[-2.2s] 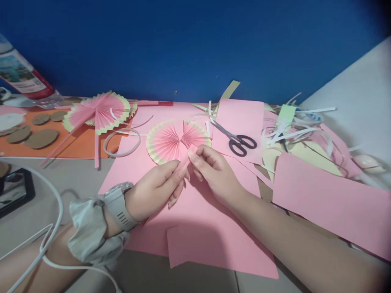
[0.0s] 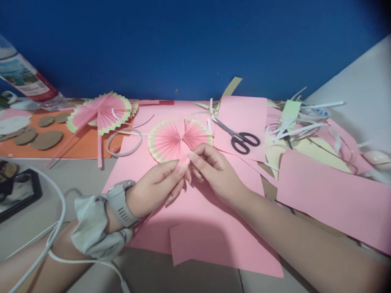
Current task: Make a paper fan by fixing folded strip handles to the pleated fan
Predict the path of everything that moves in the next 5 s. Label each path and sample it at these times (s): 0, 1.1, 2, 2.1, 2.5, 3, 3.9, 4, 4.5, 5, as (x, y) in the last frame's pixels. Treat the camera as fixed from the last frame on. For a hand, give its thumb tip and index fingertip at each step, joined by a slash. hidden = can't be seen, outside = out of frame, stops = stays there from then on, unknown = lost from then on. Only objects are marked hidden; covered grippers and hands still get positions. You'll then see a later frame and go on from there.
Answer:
folded pink paper strip: (181, 165) (180, 165) (184, 169) (185, 169) (187, 169) (188, 167) (188, 165) (189, 164) (187, 163) (191, 162)
right hand: (191, 155)/(194, 165) (191, 156)/(193, 168) (191, 157)/(195, 173) (192, 156)/(197, 173) (193, 155)/(199, 172) (196, 151)/(203, 169) (191, 155)/(198, 176) (194, 153)/(199, 173) (193, 155)/(196, 175) (195, 153)/(200, 172)

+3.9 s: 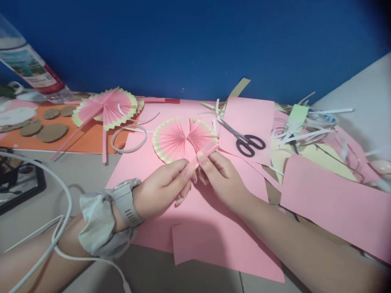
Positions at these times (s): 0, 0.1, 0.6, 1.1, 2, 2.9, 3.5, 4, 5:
folded pink paper strip: (193, 164) (194, 163) (192, 162) (196, 161) (196, 156) (196, 154) (195, 154) (194, 154) (201, 149)

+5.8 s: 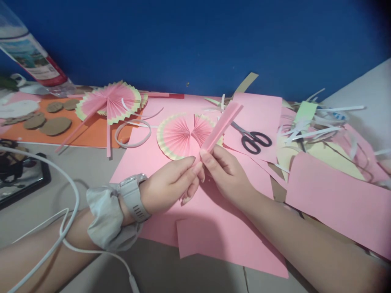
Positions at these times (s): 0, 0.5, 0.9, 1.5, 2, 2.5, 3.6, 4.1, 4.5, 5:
folded pink paper strip: (210, 144) (216, 142) (217, 138) (218, 133) (216, 128) (217, 135) (219, 131) (223, 126) (222, 128) (221, 120)
left hand: (200, 165)/(199, 184) (208, 169)/(196, 187) (206, 168)/(198, 185) (204, 161)/(198, 181) (201, 163)/(197, 184) (201, 168)/(199, 185) (201, 165)/(199, 183) (202, 166)/(199, 184) (201, 162)/(198, 183) (201, 166)/(199, 186)

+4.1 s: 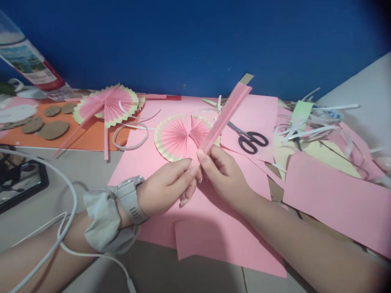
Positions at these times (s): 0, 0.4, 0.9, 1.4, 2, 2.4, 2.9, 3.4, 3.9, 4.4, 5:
folded pink paper strip: (219, 126) (218, 128) (217, 120) (222, 120) (232, 121) (212, 127) (222, 116) (225, 117) (223, 117) (224, 125) (231, 124)
left hand: (199, 166)/(196, 185) (198, 163)/(195, 184) (198, 166)/(196, 186) (199, 165)/(193, 183) (199, 168)/(199, 185) (200, 171)/(199, 187) (204, 169)/(193, 186) (198, 171)/(192, 184) (203, 168)/(192, 185) (204, 172)/(192, 185) (204, 169)/(194, 187)
right hand: (197, 153)/(204, 169) (202, 149)/(204, 168) (198, 152)/(208, 170) (200, 150)/(206, 168) (209, 145)/(211, 160) (202, 150)/(205, 167) (201, 151)/(207, 168) (201, 151)/(205, 168) (200, 156)/(202, 172) (199, 159)/(199, 180) (200, 156)/(201, 180)

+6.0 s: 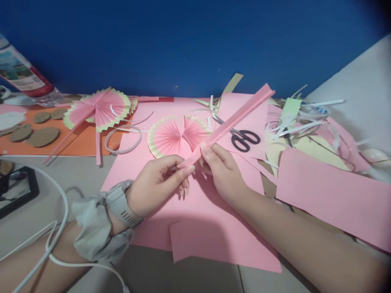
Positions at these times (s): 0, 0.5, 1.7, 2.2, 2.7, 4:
folded pink paper strip: (224, 128) (224, 130) (236, 134) (208, 149) (215, 171) (188, 179)
left hand: (195, 168)/(190, 177) (194, 166)/(187, 177) (195, 169)/(183, 186) (191, 168)/(178, 185) (199, 198)/(177, 206) (200, 181)/(199, 214)
right hand: (204, 143)/(209, 166) (197, 151)/(198, 174) (195, 157)/(202, 181) (223, 125)/(228, 151) unknown

